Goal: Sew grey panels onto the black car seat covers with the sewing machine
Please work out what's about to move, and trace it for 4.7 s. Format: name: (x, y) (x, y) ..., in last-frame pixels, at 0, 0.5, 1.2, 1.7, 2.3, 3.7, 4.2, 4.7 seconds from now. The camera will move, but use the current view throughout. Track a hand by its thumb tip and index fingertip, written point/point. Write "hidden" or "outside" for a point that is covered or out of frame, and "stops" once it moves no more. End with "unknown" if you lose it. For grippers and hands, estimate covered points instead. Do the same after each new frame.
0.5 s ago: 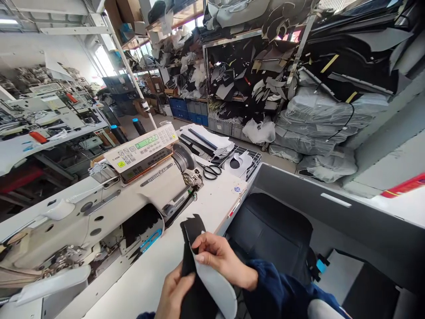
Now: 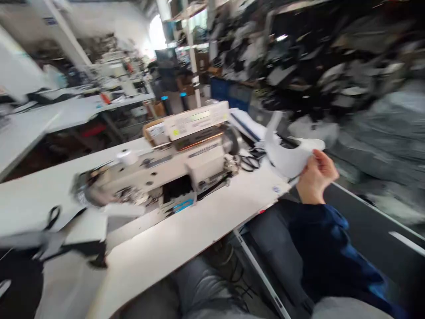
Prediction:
black and grey car seat cover: (40, 279) outside outside outside outside outside outside outside
curved grey fabric panel: (133, 256) (55, 268) (41, 284) (73, 249) (110, 238) (127, 219) (122, 224) (116, 209)
right hand: (314, 158)/(316, 153) (178, 222)/(173, 216) (92, 285)/(91, 284) (123, 258)/(116, 255) (122, 257)/(117, 252) (136, 234)/(132, 231) (141, 239)/(131, 235) (142, 232)/(133, 231)

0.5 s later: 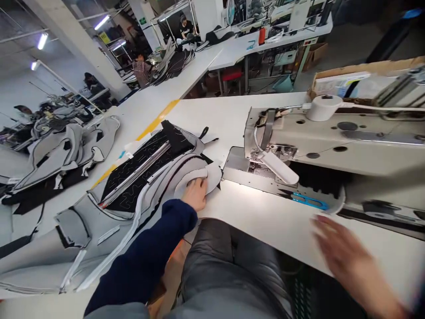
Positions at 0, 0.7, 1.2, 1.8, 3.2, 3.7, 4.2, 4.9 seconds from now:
black and grey car seat cover: (129, 199) (138, 190) (157, 183) (159, 182) (169, 178) (171, 177) (174, 175) (177, 174)
curved grey fabric panel: (199, 172) (193, 175) (214, 171) (228, 180) (243, 175) (238, 176) (240, 162) (238, 168)
left hand: (204, 197)/(209, 182) (197, 195)/(203, 185) (206, 179)/(214, 173) (229, 181)/(237, 177) (244, 179)/(249, 176) (238, 183)/(243, 182) (239, 166)/(243, 167) (234, 176)/(242, 160)
right hand: (308, 230)/(302, 218) (210, 199)/(208, 197) (232, 202)/(227, 195) (231, 201)/(228, 194) (246, 194)/(243, 188) (246, 200)/(241, 190) (249, 196)/(242, 188) (244, 200)/(239, 188)

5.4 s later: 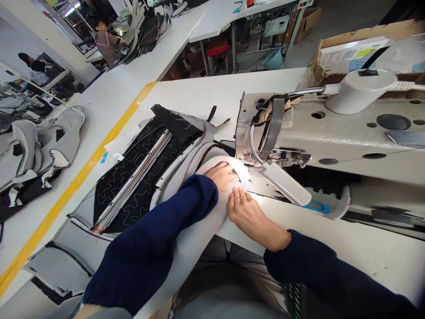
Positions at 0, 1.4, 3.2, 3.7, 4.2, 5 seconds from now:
black and grey car seat cover: (146, 191) (148, 185) (136, 173) (137, 173) (138, 173) (137, 178)
curved grey fabric panel: (231, 166) (231, 162) (224, 157) (230, 171) (232, 175) (233, 173)
left hand: (228, 176)/(236, 175) (233, 179)/(240, 179) (159, 194)/(162, 186) (218, 164)/(218, 166) (233, 202)/(240, 196) (237, 183)/(236, 183)
right hand: (238, 205)/(231, 194) (229, 218)/(225, 202) (196, 184)/(209, 158) (217, 194)/(214, 190) (232, 205)/(227, 207) (249, 201)/(240, 201)

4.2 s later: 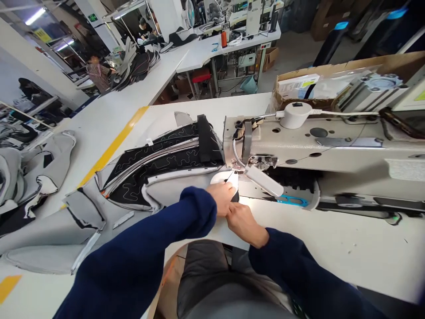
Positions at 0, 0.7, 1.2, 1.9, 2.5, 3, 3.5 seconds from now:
left hand: (228, 205)/(233, 199) (229, 188)/(228, 188) unknown
right hand: (227, 209)/(223, 212) (241, 203)/(234, 205) (239, 200)/(231, 202) (235, 201)/(233, 203) (239, 197)/(236, 200) (232, 193)/(233, 200) (233, 190)/(233, 192)

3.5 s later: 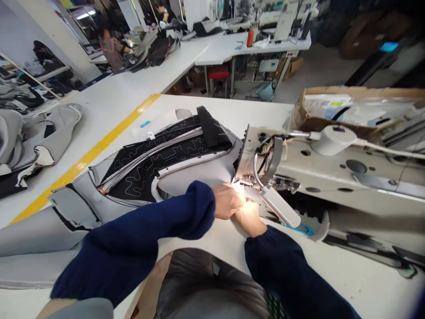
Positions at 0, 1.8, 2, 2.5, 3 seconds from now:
black and grey car seat cover: (146, 182) (130, 173) (150, 181) (141, 184) (144, 177)
curved grey fabric panel: (237, 190) (203, 231) (215, 220) (244, 194) (231, 188)
right hand: (235, 202)/(235, 203) (145, 234)/(140, 215) (153, 244)/(157, 236) (189, 294)/(182, 283) (227, 220)/(221, 208)

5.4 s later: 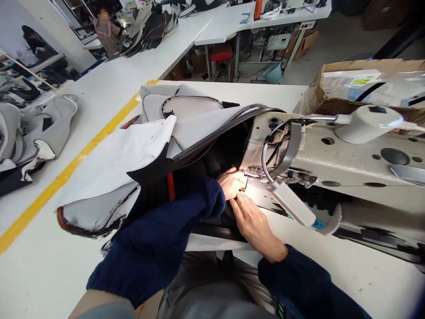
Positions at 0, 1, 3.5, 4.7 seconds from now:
black and grey car seat cover: (166, 168) (174, 165) (178, 162) (178, 160)
right hand: (241, 209)/(233, 198) (235, 202)/(234, 198) (238, 194)/(241, 182) (236, 198)/(237, 191)

